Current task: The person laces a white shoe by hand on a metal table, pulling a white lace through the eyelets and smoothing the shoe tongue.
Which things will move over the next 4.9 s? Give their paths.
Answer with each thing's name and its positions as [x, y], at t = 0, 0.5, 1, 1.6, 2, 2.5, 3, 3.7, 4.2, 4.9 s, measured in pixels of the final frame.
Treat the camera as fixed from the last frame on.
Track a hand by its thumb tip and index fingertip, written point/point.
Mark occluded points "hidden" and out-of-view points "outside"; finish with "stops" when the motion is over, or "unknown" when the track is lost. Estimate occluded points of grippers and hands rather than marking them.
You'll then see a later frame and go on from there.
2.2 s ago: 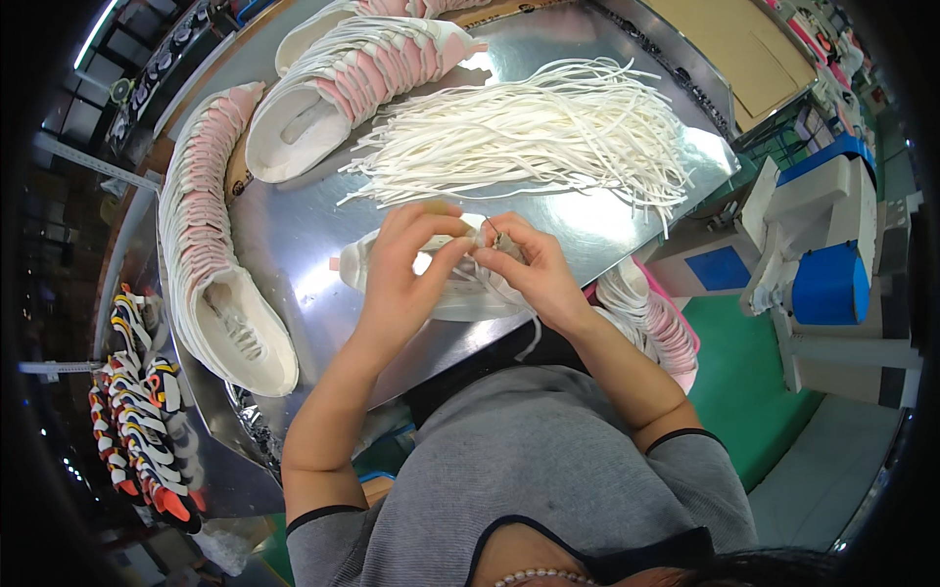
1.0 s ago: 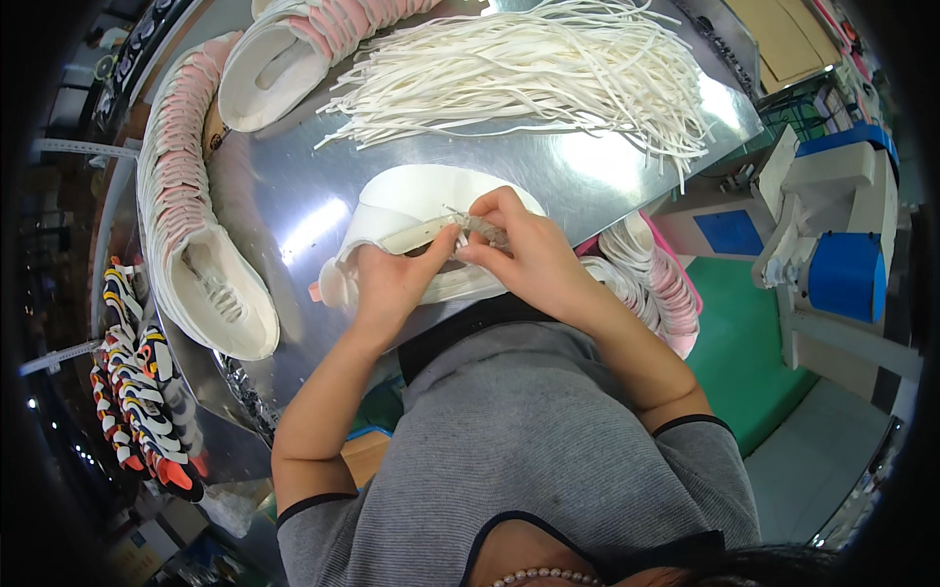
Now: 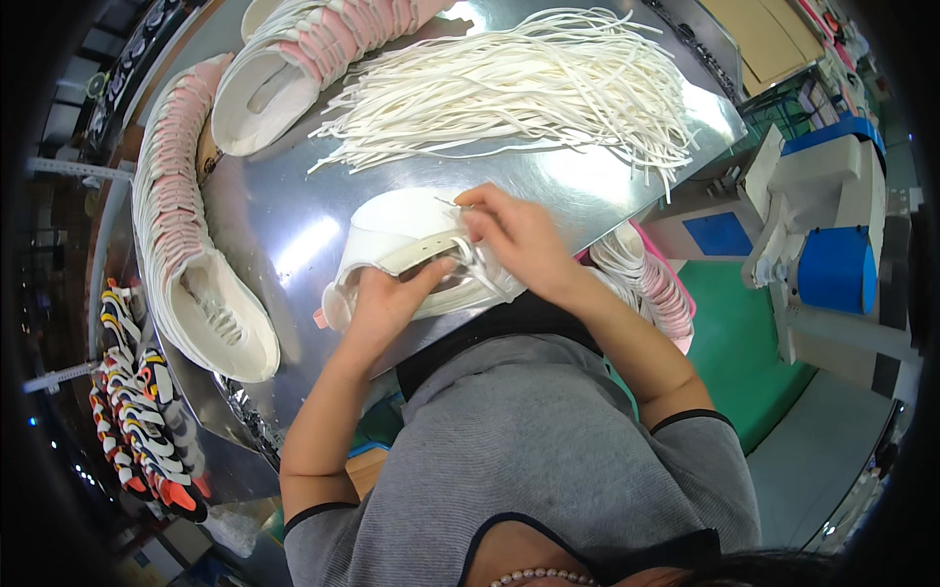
white shoe upper: [419, 247] [423, 268] [422, 259] [421, 257] [422, 269] [428, 272] [411, 290] [416, 285] [422, 281] [391, 229]
white shoelace: [470, 260] [302, 315] [455, 262] [461, 260] [453, 266] [437, 297] [452, 296] [447, 295] [452, 292] [439, 275]
lacing hook tool: [455, 205] [459, 196] [480, 273] [474, 296] [463, 296] [461, 290] [456, 251] [465, 283] [516, 275] [506, 401]
left hand: [448, 264]/[441, 238] [160, 427]/[144, 402] [441, 297]/[430, 288] [441, 295]/[422, 284] [450, 308]/[438, 300] [452, 323]/[443, 321] [445, 306]/[405, 263] [430, 294]/[404, 274] [417, 290]/[396, 269] [413, 264]/[400, 256]
right hand: [471, 218]/[466, 204] [459, 207]/[463, 196] [482, 282]/[481, 260] [480, 304]/[483, 292] [466, 300]/[474, 286] [456, 306]/[441, 286] [436, 273]/[431, 265] [459, 289]/[462, 276] [489, 296]/[496, 271] [502, 393]/[493, 385]

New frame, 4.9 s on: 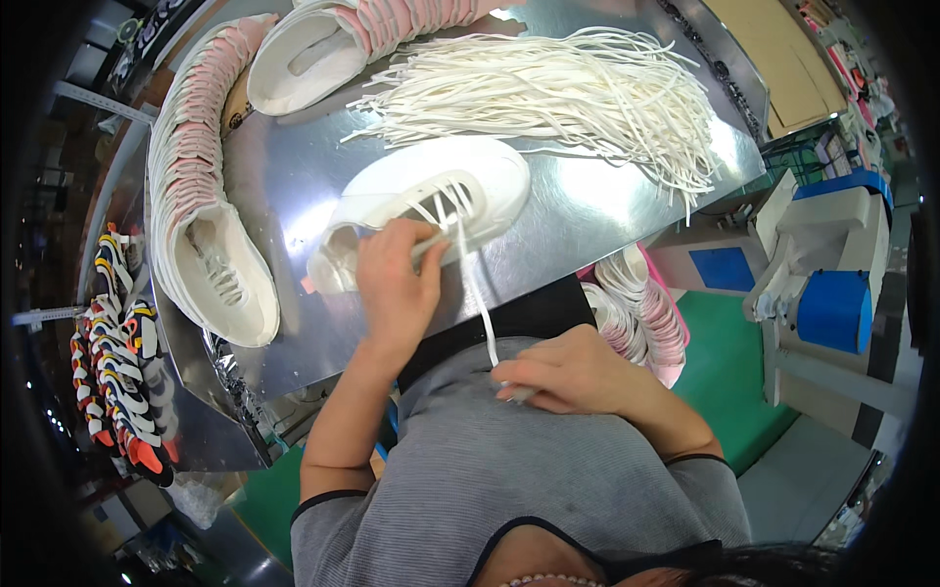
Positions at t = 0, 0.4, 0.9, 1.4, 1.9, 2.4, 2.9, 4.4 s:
white shoe upper: [423, 205] [422, 190] [440, 199] [441, 216] [440, 219] [446, 219] [462, 239] [458, 238]
white shoelace: [467, 257] [471, 214] [493, 262] [484, 227] [481, 221] [485, 220] [500, 239] [490, 236]
lacing hook tool: [517, 393] [513, 239] [516, 293] [544, 263] [505, 209] [519, 260] [509, 262] [522, 301]
left hand: [439, 244]/[428, 233] [444, 254]/[445, 251] [451, 268]/[456, 254] [457, 256]/[453, 228] [477, 259]/[458, 237] [475, 256]/[456, 249] [493, 280]/[480, 272] [491, 279]/[475, 263]
right hand: [513, 385]/[507, 374] [482, 250]/[476, 253] [518, 273]/[484, 289] [508, 280]/[509, 268] [493, 214]/[487, 196] [520, 268]/[525, 258] [512, 267]/[518, 265] [527, 307]/[495, 255]

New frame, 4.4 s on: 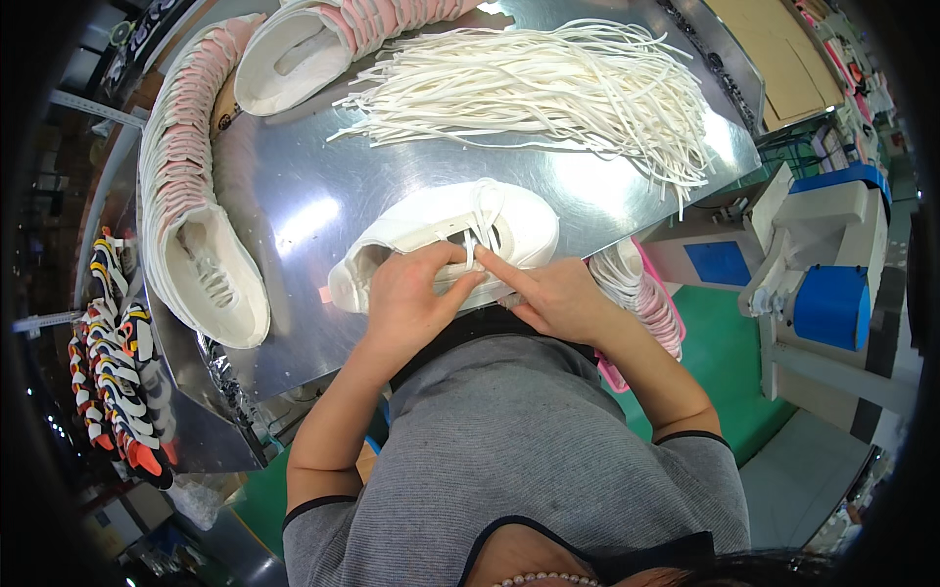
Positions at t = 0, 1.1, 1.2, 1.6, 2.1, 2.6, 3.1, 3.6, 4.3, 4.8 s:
white shoe upper: [444, 238] [448, 249] [438, 246] [431, 249] [438, 247] [462, 259] [442, 266] [440, 268] [434, 256] [443, 261]
white shoelace: [476, 235] [480, 254] [469, 256] [446, 274] [456, 270] [514, 272] [479, 286] [485, 291] [474, 295] [474, 274]
lacing hook tool: [510, 301] [498, 283] [572, 264] [532, 260] [480, 254] [629, 149] [496, 241] [495, 252] [474, 262] [502, 245]
left hand: [477, 279]/[462, 263] [474, 294]/[467, 287] [462, 292]/[454, 287] [457, 297]/[454, 288] [466, 298]/[467, 290] [477, 309]/[479, 297] [464, 273]/[435, 225] [472, 272]/[448, 235] [461, 280]/[454, 239] [452, 271]/[440, 235]
right hand: [515, 307]/[481, 254] [508, 287]/[516, 278] [555, 276]/[563, 261] [484, 286]/[465, 271] [478, 268]/[474, 246] [601, 161]/[593, 139] [477, 255]/[477, 245] [481, 266]/[478, 249] [474, 273]/[483, 260] [485, 253]/[490, 233]

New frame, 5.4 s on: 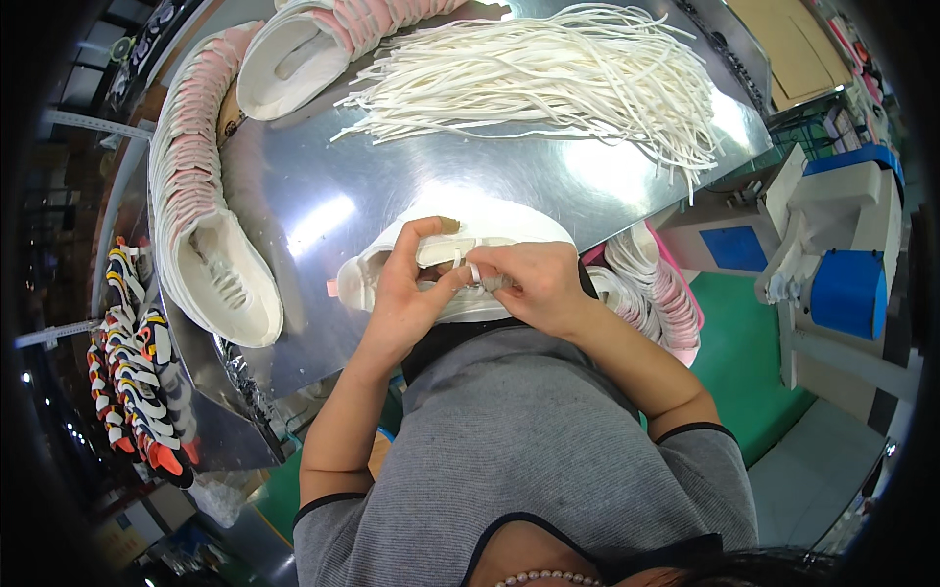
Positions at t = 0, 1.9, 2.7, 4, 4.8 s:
white shoe upper: [455, 257] [474, 237] [462, 238] [473, 242] [487, 254]
white shoelace: [473, 270] [481, 251] [488, 244] [495, 242] [502, 261]
lacing hook tool: [495, 280] [499, 376] [518, 288] hidden [534, 270]
left hand: [470, 275]/[453, 229] [462, 221]/[456, 194] [454, 287]/[443, 256] [484, 295]/[483, 273] [470, 298]/[491, 285]
right hand: [491, 283]/[474, 262] [474, 370]/[460, 364] [484, 288]/[489, 279] [494, 277]/[506, 272] [533, 283]/[519, 268]

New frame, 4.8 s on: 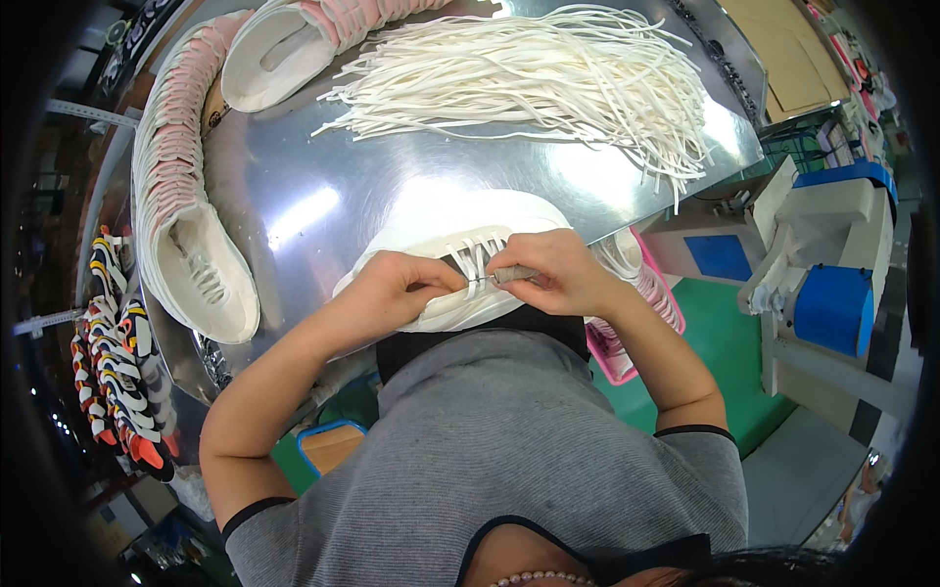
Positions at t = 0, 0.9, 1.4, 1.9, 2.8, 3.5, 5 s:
white shoe upper: [463, 257] [454, 260] [459, 257] [457, 259] [484, 269] [478, 297] [275, 321]
white shoelace: [477, 264] [479, 262] [482, 263] [480, 264] [495, 295] [481, 340] [281, 358]
lacing hook tool: [510, 274] [524, 251] [533, 272] [512, 234] hidden hidden [469, 284]
left hand: [444, 301]/[466, 288] [454, 312]/[455, 285] [453, 309]/[459, 282] [466, 301]/[456, 270] [441, 319]/[447, 300] [434, 350]/[441, 332] [267, 324]/[238, 281]
right hand: [509, 288]/[495, 272] [511, 266]/[512, 247] [528, 283]/[521, 266] [511, 242]/[512, 224] [554, 247]/[536, 236] [531, 326]/[507, 301] [471, 245]/[465, 258]

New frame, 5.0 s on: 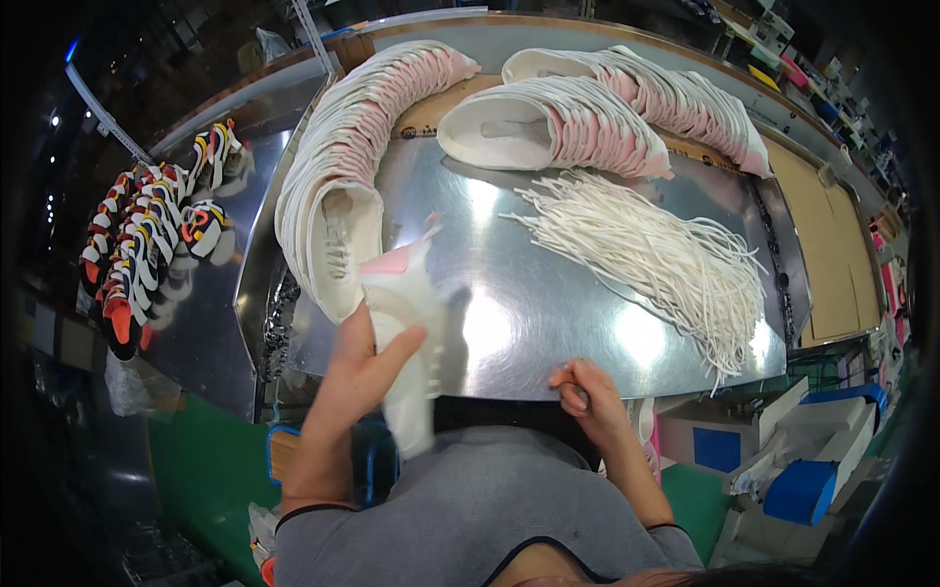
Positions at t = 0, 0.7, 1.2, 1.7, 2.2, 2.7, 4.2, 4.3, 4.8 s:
white shoe upper: [402, 335] [329, 265] stops
white shoelace: [433, 367] hidden hidden [339, 267] stops
lacing hook tool: [560, 387] [502, 221] [510, 123] [553, 251] [575, 340] [580, 342] hidden hidden [612, 322]
white shoe upper: [495, 131] [495, 131] [455, 134] [501, 313] [501, 346] [514, 319] [501, 340] [505, 336] [508, 315]
white shoelace: hidden hidden [495, 148] [744, 409] [561, 376] [562, 357] [541, 372] [548, 364] [537, 352]
left hand: [421, 334]/[408, 286] [448, 162]/[434, 129] [405, 128]/[397, 125] [574, 384]/[593, 370] [507, 320]/[481, 334] [542, 324]/[550, 323] [535, 356]/[540, 332] [525, 350]/[530, 337] [509, 333]/[504, 314]
right hand: [575, 360]/[565, 368] [504, 224]/[504, 218] [493, 133]/[493, 131] unknown

